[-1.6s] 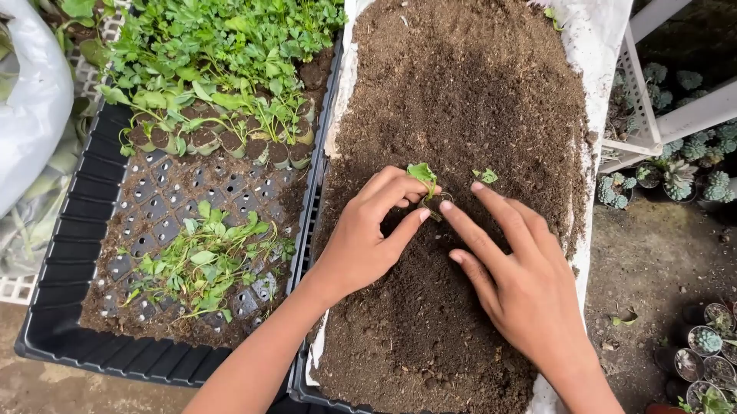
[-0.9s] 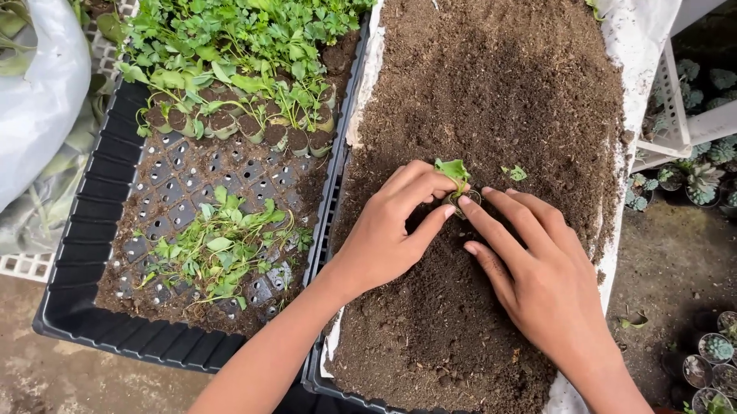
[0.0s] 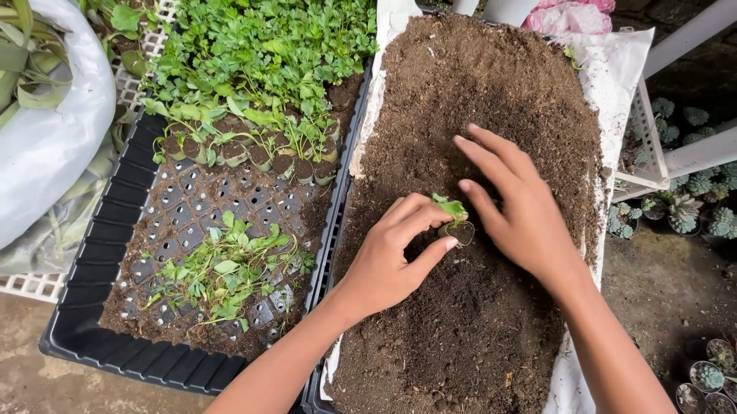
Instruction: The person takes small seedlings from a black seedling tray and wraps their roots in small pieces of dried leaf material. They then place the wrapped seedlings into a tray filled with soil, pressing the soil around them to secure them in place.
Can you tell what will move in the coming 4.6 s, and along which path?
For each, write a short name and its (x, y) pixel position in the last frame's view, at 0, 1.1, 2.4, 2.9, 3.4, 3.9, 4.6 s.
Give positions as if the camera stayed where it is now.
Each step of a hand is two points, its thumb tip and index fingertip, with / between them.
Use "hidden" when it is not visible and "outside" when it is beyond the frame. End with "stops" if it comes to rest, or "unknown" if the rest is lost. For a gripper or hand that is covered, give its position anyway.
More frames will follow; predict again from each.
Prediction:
left hand: (453, 243)/(454, 225) (445, 239)/(455, 222) (445, 226)/(453, 218) (442, 231)/(450, 222) (444, 235)/(452, 222) stops
right hand: (465, 184)/(456, 139) (486, 238)/(466, 211) (467, 270)/(461, 230) (458, 269)/(456, 228) (455, 252)/(460, 231) (468, 287)/(473, 237) (475, 290)/(470, 255)

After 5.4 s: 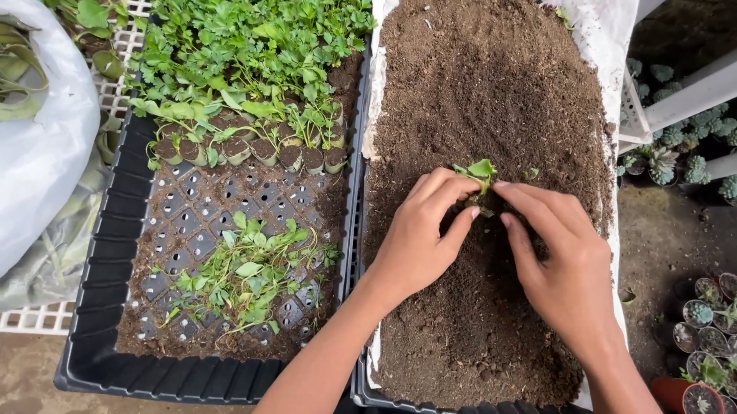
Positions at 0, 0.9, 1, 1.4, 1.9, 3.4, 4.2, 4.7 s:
left hand: (476, 210)/(482, 189) (475, 210)/(481, 190) (475, 211)/(481, 192) (470, 212)/(482, 192) (471, 212)/(483, 190) (475, 207)/(471, 206) stops
right hand: (507, 218)/(500, 187) (482, 239)/(490, 194) (486, 241)/(492, 195) (482, 251)/(479, 204) (479, 258)/(480, 210) (498, 222)/(500, 188) (485, 240)/(488, 200) (489, 245)/(494, 192)

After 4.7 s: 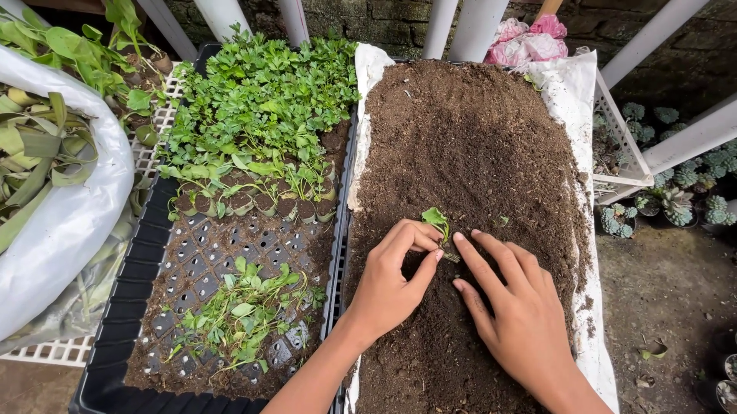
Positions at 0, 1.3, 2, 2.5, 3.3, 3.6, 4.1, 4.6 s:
left hand: (437, 253)/(434, 256) (448, 252)/(445, 239) stops
right hand: (458, 288)/(459, 238) (435, 161)/(423, 134) (483, 202)/(469, 185) (477, 248)/(460, 228) (467, 274)/(455, 230) (470, 271)/(455, 232) (460, 279)/(450, 237) (459, 299)/(455, 246)

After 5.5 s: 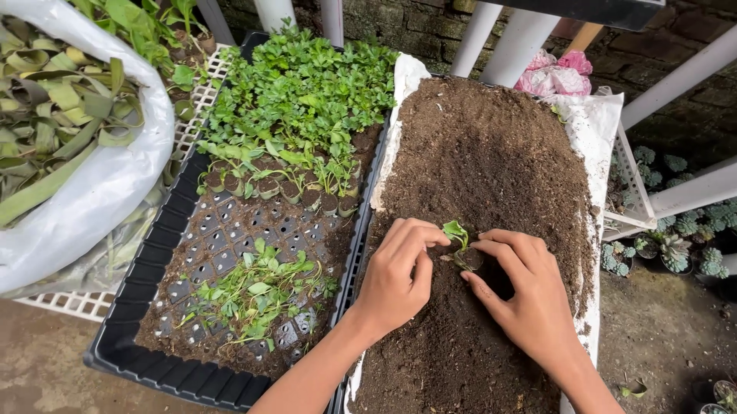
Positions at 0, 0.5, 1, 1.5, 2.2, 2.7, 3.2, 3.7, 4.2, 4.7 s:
small seedling in a rolled leaf pot: (464, 250) (408, 222) (255, 214) (240, 215) (243, 213) (247, 209) (236, 201) (235, 201) (229, 195) (214, 191)
left hand: (424, 249)/(444, 243) (382, 247)/(386, 227) (232, 220)/(248, 206) (220, 214)/(228, 203) (218, 216)/(209, 189) (210, 211)/(202, 178) (198, 211)/(196, 172) (207, 215)/(206, 177) (199, 219)/(197, 184) (198, 228)/(194, 195)
right hand: (466, 277)/(476, 246) (399, 255)/(415, 224) (252, 234)/(252, 206) (232, 235)/(231, 210) (237, 232)/(244, 214) (241, 226)/(242, 205) (230, 218)/(228, 196) (227, 213)/(226, 197) (225, 209)/(230, 192) (222, 210)/(228, 192)

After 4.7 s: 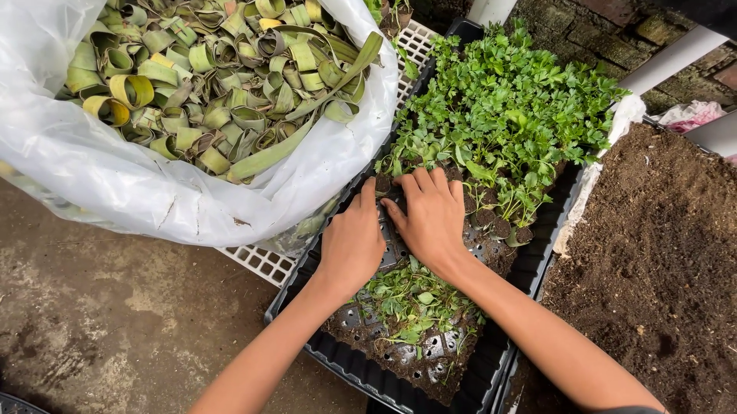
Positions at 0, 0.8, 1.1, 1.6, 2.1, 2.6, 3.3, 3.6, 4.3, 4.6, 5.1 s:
empty green rolled leaf ring: hidden hidden hidden hidden hidden hidden hidden hidden (233, 65) (258, 70) (508, 245)
long flat green leaf strip: (314, 116) (314, 116) (314, 116) (314, 116) (328, 81) (328, 87) (314, 134) (317, 135) (317, 133) (314, 102) (307, 121)
left hand: (370, 218)/(371, 184) (350, 213)/(396, 189) (268, 145)/(292, 86) (280, 123)/(275, 102) (278, 102)/(283, 65) (281, 125)/(291, 100) (233, 121)/(266, 82) (193, 86)/(191, 18) (240, 72)/(224, 35) (256, 69)/(258, 44) (496, 230)/(516, 203)
right hand: (387, 203)/(399, 188) (406, 236)/(396, 203) (323, 120)/(315, 92) (313, 85)/(314, 75) (318, 101)/(317, 98) (334, 60)/(326, 54) (296, 103)/(304, 95) (286, 84)/(287, 65) (297, 93)/(303, 85) (323, 111)/(324, 103) (520, 270)/(498, 232)

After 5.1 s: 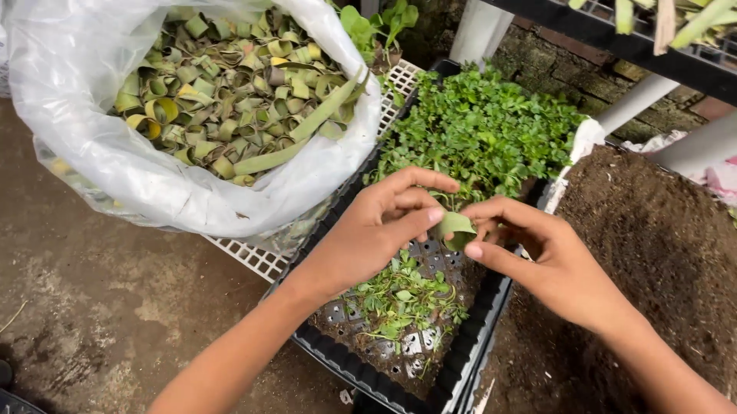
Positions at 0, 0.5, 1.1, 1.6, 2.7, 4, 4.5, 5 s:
empty green rolled leaf ring: (456, 229) (608, 351) (622, 364) (623, 362) (616, 360) hidden (619, 364) (619, 364)
left hand: (440, 212)/(459, 192) (604, 374)/(652, 338) (615, 377)/(633, 352) (620, 376)/(633, 349) (595, 362)/(613, 364) (509, 330)/(515, 313) (404, 311)/(405, 287) (378, 314)/(411, 269)
right hand: (469, 251)/(453, 222) (613, 362)/(597, 335) (649, 408)/(650, 370) (649, 402)/(647, 370) (630, 403)/(632, 369) (537, 344)/(530, 309) (430, 314)/(428, 302) (429, 301)/(426, 297)

